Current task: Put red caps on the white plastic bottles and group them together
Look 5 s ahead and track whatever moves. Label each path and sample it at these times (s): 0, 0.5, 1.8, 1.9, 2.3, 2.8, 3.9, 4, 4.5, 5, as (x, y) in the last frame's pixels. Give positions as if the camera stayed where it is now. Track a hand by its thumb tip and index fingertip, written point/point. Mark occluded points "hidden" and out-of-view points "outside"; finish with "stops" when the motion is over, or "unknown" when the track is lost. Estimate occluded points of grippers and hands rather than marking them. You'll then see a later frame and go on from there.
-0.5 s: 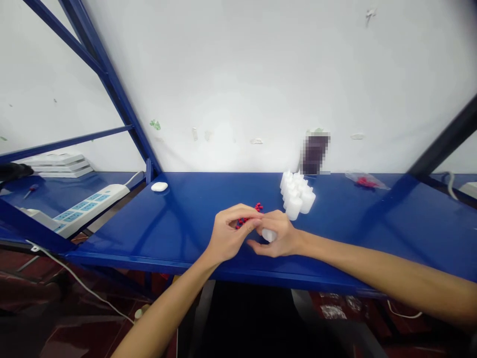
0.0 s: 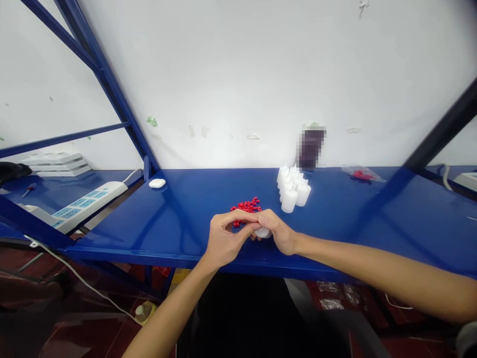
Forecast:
white plastic nozzle top: (262, 231) (264, 231) (222, 189) stops
white plastic nozzle top: hidden hidden (266, 215) (266, 215) (266, 214) (265, 216) (221, 186) stops
white plastic nozzle top: hidden hidden hidden hidden hidden hidden (269, 213) (267, 213) (265, 215) (258, 214)
left hand: (260, 225)/(259, 223) (262, 226)/(261, 222) (236, 210)/(234, 210) (234, 205)/(233, 206) (267, 210)/(261, 206) (268, 212)/(265, 210) (236, 208)/(237, 206) (236, 208)/(238, 207) (267, 210)/(263, 209) (262, 213)/(261, 213)
right hand: (256, 217)/(257, 239) (254, 220)/(257, 237) (259, 203)/(260, 221) (260, 202)/(261, 221) (265, 197)/(260, 221) (256, 203)/(261, 218) (260, 202)/(263, 213) (260, 200)/(260, 213) (259, 200)/(255, 214) (255, 206)/(250, 204)

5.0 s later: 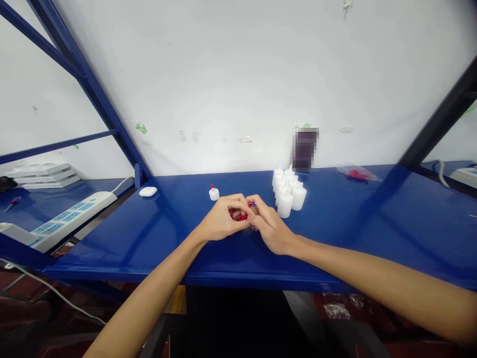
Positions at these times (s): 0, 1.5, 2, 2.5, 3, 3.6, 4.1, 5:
white plastic nozzle top: (253, 221) (212, 189) stops
white plastic nozzle top: hidden (308, 184) (285, 186) (282, 198) (274, 208) (273, 210) (271, 213) (274, 215)
stack of white nozzle tops: (285, 206) (285, 206) (285, 206) (280, 209) (271, 224) (270, 227) (268, 229) (272, 231)
left hand: (256, 221)/(254, 221) (205, 179)/(207, 175) (219, 193)/(223, 194) (228, 203)/(232, 204) (236, 210)/(236, 211) (229, 204)/(238, 207) (226, 214)/(232, 211) (279, 202)/(277, 199)
right hand: (248, 213)/(243, 212) (308, 168)/(302, 170) (289, 187)/(282, 178) (283, 196)/(276, 190) (270, 209)/(264, 211) (269, 211)/(257, 212) (263, 214)/(253, 207) (273, 199)/(264, 221)

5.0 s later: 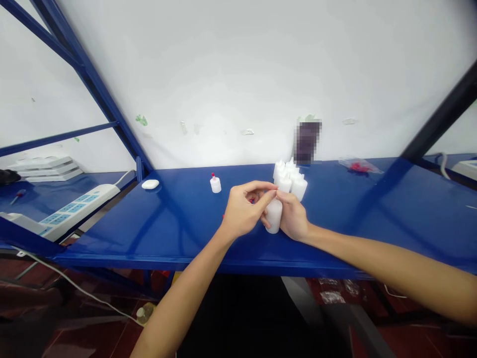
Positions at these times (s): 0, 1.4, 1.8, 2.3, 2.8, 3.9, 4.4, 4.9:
white plastic nozzle top: (274, 205) (210, 173) stops
white plastic nozzle top: hidden (273, 208) (273, 207) (275, 204) (264, 206) (270, 206) (207, 157) (210, 168)
left hand: (280, 191)/(278, 190) (208, 168)/(210, 166) (210, 170)/(212, 163) (236, 201)/(239, 200) (237, 199)/(240, 200) (264, 201)/(265, 203) (216, 149)/(211, 152) (214, 163)/(212, 161)
right hand: (274, 189)/(265, 211) (263, 195)/(267, 212) (263, 195)/(267, 211) (270, 190)/(269, 207) (259, 191)/(255, 209) (260, 193)/(262, 212) (259, 196)/(260, 215) (260, 199)/(258, 213)

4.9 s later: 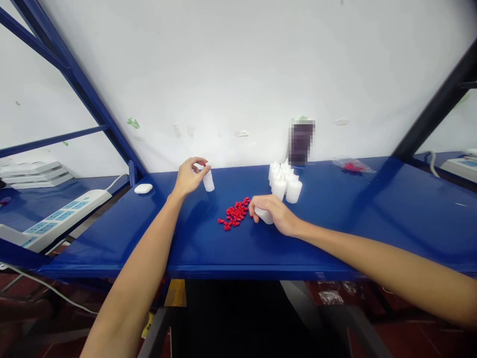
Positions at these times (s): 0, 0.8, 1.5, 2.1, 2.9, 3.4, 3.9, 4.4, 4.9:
white plastic nozzle top: (261, 212) (265, 206) (268, 204) (229, 181) hidden hidden (223, 189) stops
white plastic nozzle top: hidden hidden hidden (264, 209) (260, 206) (263, 204) (267, 205) (267, 205) (222, 177)
left hand: (210, 166)/(207, 164) (236, 204)/(240, 204) (269, 198)/(268, 193) (232, 177)/(230, 176) (246, 193)/(252, 196) (248, 194)/(248, 196) (266, 199)/(268, 199) (269, 202)/(269, 200) (221, 173)/(222, 174)
right hand: (256, 202)/(254, 216) (260, 193)/(260, 212) (264, 187)/(265, 212) (255, 195)/(252, 200) (256, 195)/(253, 205) (259, 191)/(256, 206) (260, 193)/(265, 213) (261, 194)/(262, 200) (256, 194)/(256, 197)

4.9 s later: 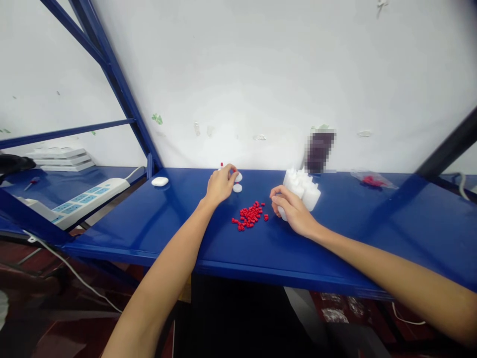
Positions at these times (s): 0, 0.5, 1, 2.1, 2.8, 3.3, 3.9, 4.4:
white plastic nozzle top: (281, 210) hidden hidden (278, 206) (279, 210) (242, 171) (239, 181) (239, 181)
white plastic nozzle top: hidden hidden hidden hidden hidden hidden (325, 177) (314, 181)
left hand: (236, 173)/(237, 174) (258, 182)/(261, 183) (261, 190)/(265, 189) (269, 206)/(274, 205) (278, 205)/(283, 204) (237, 168)/(238, 167) (239, 174)/(241, 168) (271, 218)/(267, 212)
right hand: (272, 197)/(272, 200) (272, 205)/(264, 201) (269, 193)/(267, 197) (275, 201)/(271, 195) (276, 199)/(272, 190) (274, 206)/(266, 199) (326, 171)/(326, 161) (315, 180)/(313, 175)

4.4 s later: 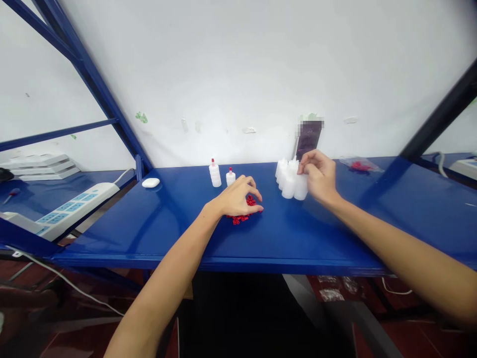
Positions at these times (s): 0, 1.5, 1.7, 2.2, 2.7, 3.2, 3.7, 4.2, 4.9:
white plastic nozzle top: (303, 170) (285, 195) (280, 194) (277, 189) (228, 163) (231, 173) stops
stack of white nozzle tops: (301, 188) (288, 210) (284, 208) (281, 205) (274, 208) (287, 211) (284, 207) (277, 208) (279, 212)
left hand: (265, 211)/(261, 205) (287, 188)/(284, 186) (284, 188)/(280, 186) (280, 188)/(282, 186) (229, 157)/(230, 154) (235, 165)/(232, 156) (262, 211)/(260, 207) (273, 184)/(269, 182) (281, 200)/(278, 196)
right hand: (305, 169)/(303, 165) (279, 196)/(275, 201) (276, 194)/(274, 201) (271, 180)/(274, 201) (258, 199)/(264, 205) (285, 242)/(286, 222) (279, 198)/(276, 209) (272, 191)/(266, 205) (275, 188)/(270, 209)

